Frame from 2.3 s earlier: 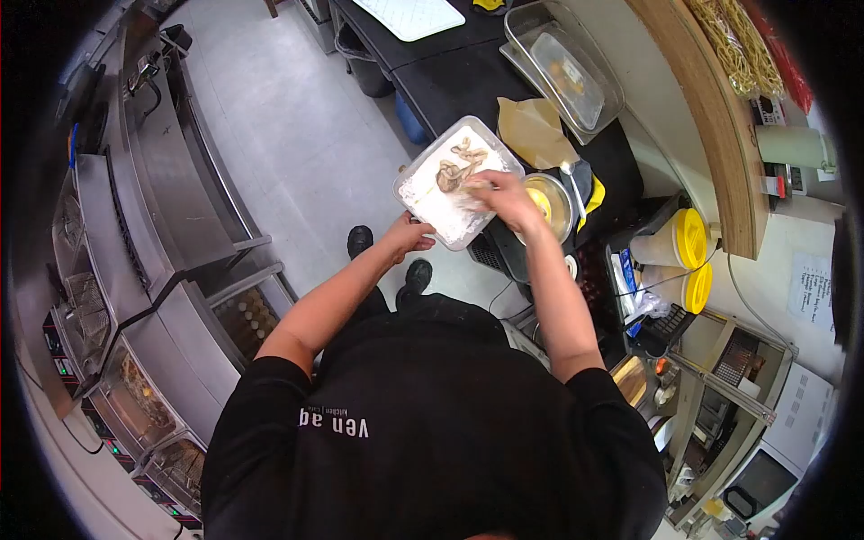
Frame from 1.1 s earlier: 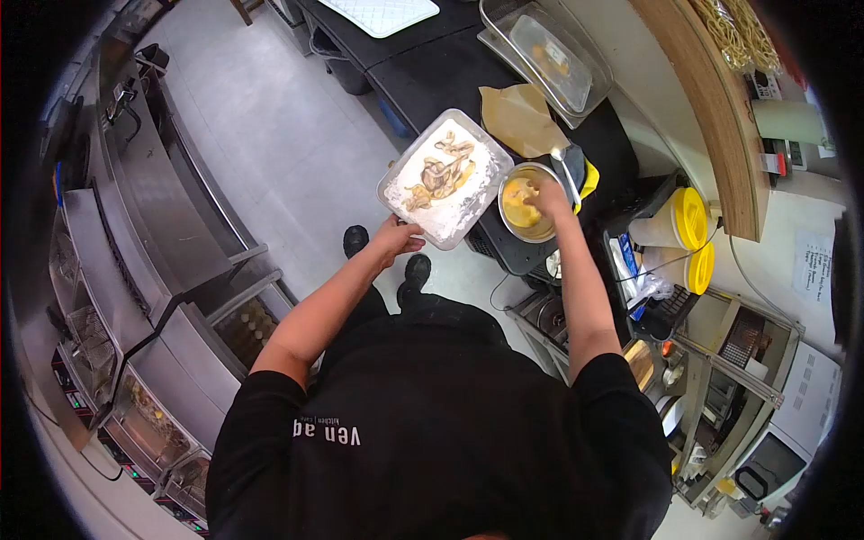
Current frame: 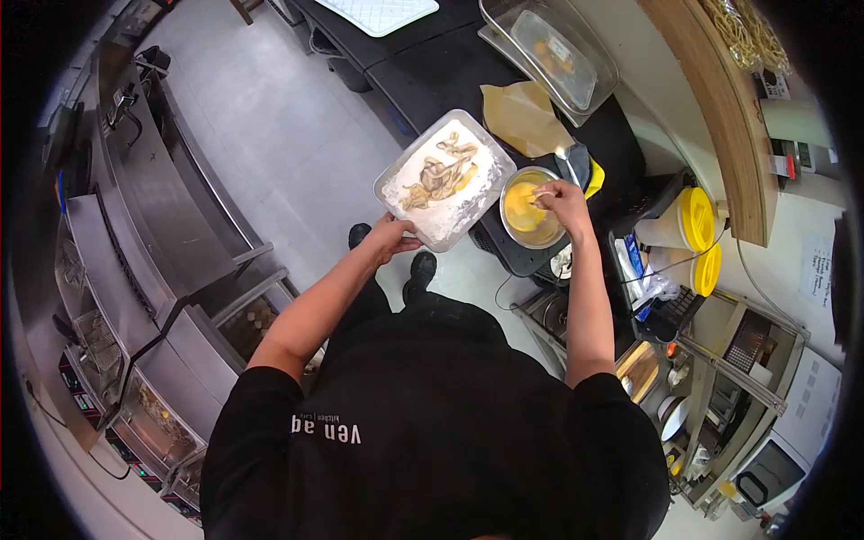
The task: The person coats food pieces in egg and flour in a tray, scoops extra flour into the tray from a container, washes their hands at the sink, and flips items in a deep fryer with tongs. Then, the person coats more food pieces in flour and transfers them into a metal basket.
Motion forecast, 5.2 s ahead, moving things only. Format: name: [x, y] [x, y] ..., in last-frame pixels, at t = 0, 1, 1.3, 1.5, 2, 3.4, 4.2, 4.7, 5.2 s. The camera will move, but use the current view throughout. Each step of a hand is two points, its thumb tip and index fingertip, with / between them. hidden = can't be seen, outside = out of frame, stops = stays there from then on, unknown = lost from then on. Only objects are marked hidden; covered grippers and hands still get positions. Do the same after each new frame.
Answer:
clear plastic flour tray: [444, 181] [420, 220] [392, 289] [375, 399] outside outside stops
egg-coated food pieces: [540, 198] [401, 221] [373, 349] hidden hidden hidden hidden hidden hidden
left hand: [415, 229]/[410, 216] [402, 274]/[394, 251] [404, 339]/[388, 319] [406, 432]/[386, 413] outside outside/[506, 538] stops
right hand: [542, 198]/[539, 191] [396, 216]/[386, 212] [364, 344]/[357, 349] [378, 452]/[373, 458] outside outside outside/[409, 539] outside outside

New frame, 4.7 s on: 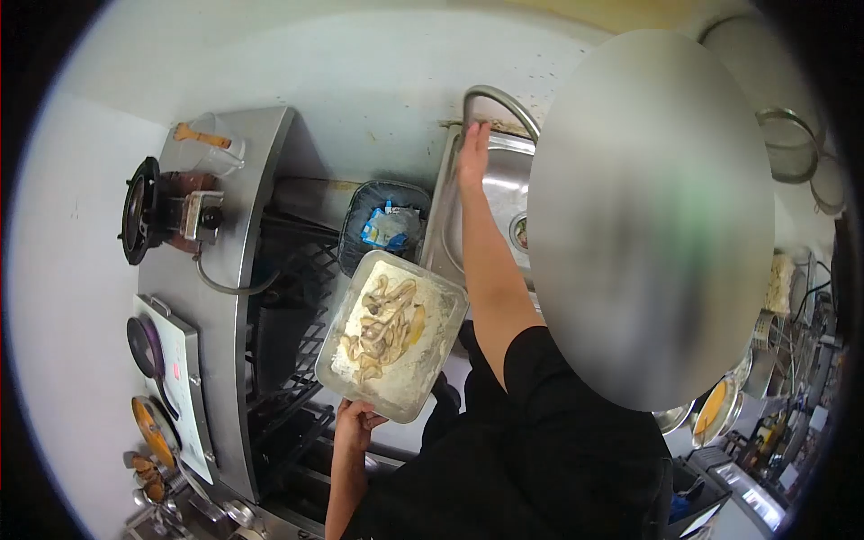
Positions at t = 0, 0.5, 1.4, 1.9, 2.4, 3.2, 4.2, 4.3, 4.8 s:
clear plastic flour tray: [391, 335] [417, 366] outside [722, 497] [751, 483] [777, 425] [807, 360] [807, 352] [803, 325]
metal faucet handle: [471, 135] [475, 152] hidden hidden hidden hidden hidden hidden hidden
left hand: [369, 406]/[366, 384] [362, 426]/[368, 402] outside [727, 504]/[720, 496] [750, 481]/[746, 472] [780, 421]/[775, 418] [806, 360]/[801, 358] [805, 353]/[801, 351] [803, 328]/[800, 325]
right hand: [476, 126]/[486, 123] [496, 283]/[501, 258] outside outside outside [719, 533]/[717, 534] [807, 374]/[805, 375] [807, 366]/[805, 369] [806, 332]/[805, 333]

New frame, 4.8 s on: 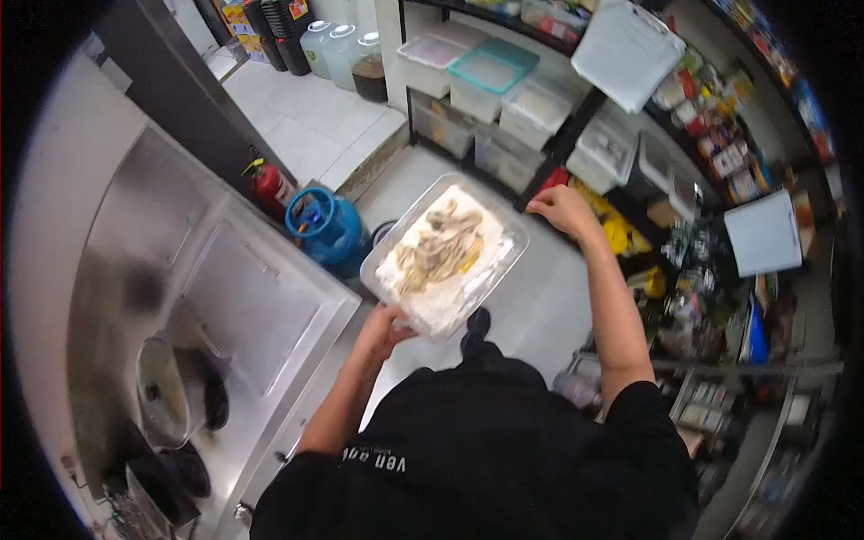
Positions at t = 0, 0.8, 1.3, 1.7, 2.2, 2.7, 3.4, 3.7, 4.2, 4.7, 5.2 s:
clear plastic flour tray: [444, 255] [425, 163] [427, 167] [428, 161] [431, 170] [428, 157] [430, 159] [429, 152] [412, 151] [417, 134] [433, 123]
blue plastic scoop: hidden [454, 37] [454, 37] [447, 37] [431, 64] [419, 33] [277, 48] [299, 40] [438, 71] [392, 16] outside
left hand: [402, 318]/[406, 301] [409, 204]/[405, 202] [413, 207]/[409, 205] [414, 198]/[411, 198] [414, 214]/[412, 210] [407, 200]/[405, 196] [413, 198]/[415, 193] [409, 194]/[408, 189] [394, 194]/[391, 189] [399, 175]/[398, 174] [416, 164]/[416, 160]
right hand: [530, 208]/[536, 208] [497, 86]/[499, 81] [490, 96]/[488, 92] [501, 101]/[502, 102] [482, 122]/[485, 126] [503, 106]/[502, 114] [472, 127]/[464, 121] [481, 110]/[473, 105] [488, 127]/[490, 130] [501, 98]/[504, 105] [465, 115]/[453, 107]

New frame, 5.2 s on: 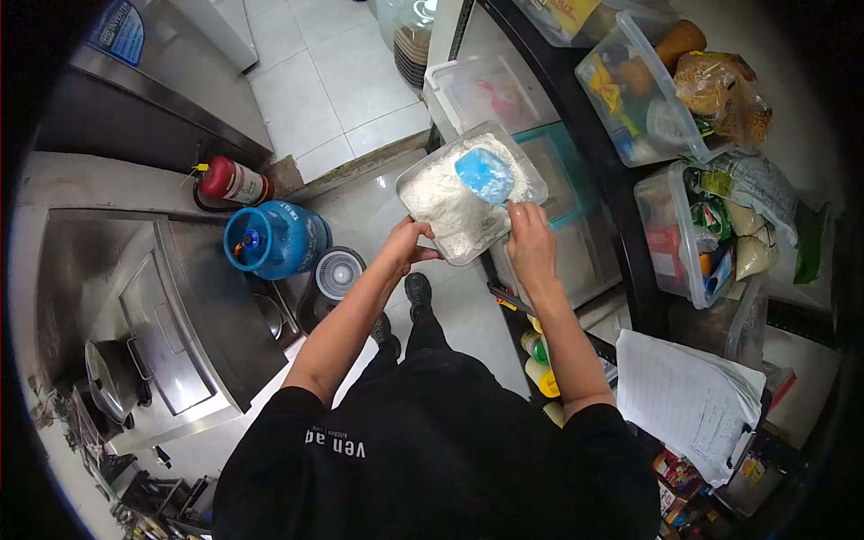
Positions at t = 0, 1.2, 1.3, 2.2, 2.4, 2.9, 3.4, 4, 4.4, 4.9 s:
clear plastic flour tray: [471, 193] [355, 251] [312, 300] [206, 507] [187, 510] [161, 501] [153, 511] [167, 524] [186, 536] [194, 534]
teal-rimmed container lid: hidden [499, 208] [468, 258] hidden hidden hidden hidden hidden hidden hidden
left hand: [431, 235]/[431, 220] [329, 317]/[328, 298] [309, 355]/[309, 331] [229, 528]/[223, 518] [207, 529]/[205, 521] [178, 520]/[177, 511] [166, 522]/[165, 514] [176, 534]/[177, 528] [186, 535]/[190, 532] [182, 529]/[188, 527]
right hand: [514, 226]/[508, 210] [453, 190]/[454, 177] [323, 261]/[323, 235] [208, 510]/[199, 509] [184, 514]/[179, 513] [164, 505]/[159, 503] [155, 510]/[151, 509] [172, 531]/[174, 534] [186, 536]/outside [189, 537]/outside

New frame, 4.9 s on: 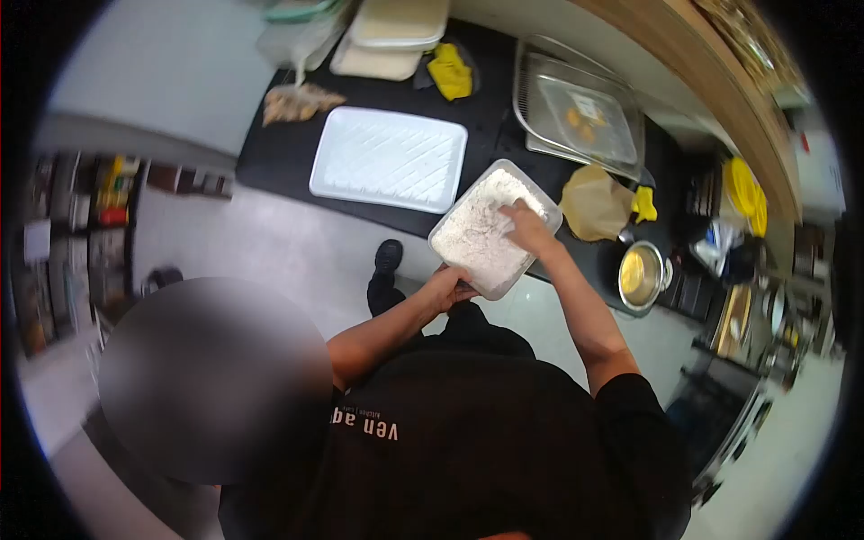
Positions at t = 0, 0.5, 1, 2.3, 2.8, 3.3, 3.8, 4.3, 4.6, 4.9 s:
wire fryer basket with black handle: outside outside outside outside outside outside [253, 493] [396, 146] [371, 148] [370, 148]
left hand: [470, 277]/[469, 258] [387, 359]/[378, 342] outside outside outside outside outside/[337, 526] [470, 217]/[482, 214] [495, 179]/[512, 188] [501, 154]/[518, 156]
right hand: [506, 240]/[498, 212] [492, 215]/[480, 188] [460, 244]/[443, 221] unknown

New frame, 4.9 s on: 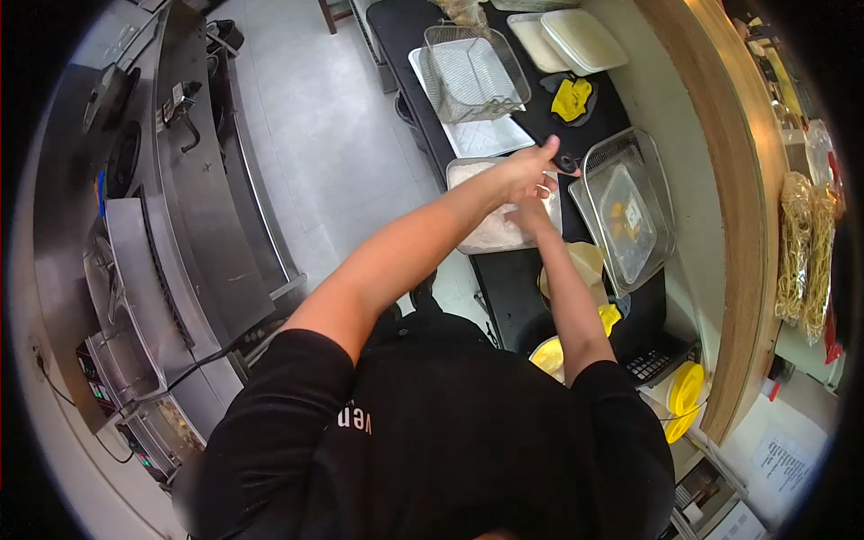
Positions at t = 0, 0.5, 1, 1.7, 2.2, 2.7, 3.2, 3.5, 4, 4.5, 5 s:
left hand: [559, 145]/[566, 163] [458, 165]/[469, 174] [312, 346]/[316, 342] [309, 482]/[313, 478] outside outside outside outside outside outside outside
right hand: [509, 219]/[517, 189] [496, 208]/[494, 182] [502, 205]/[505, 180] [177, 394]/[177, 395] outside outside outside outside outside outside outside

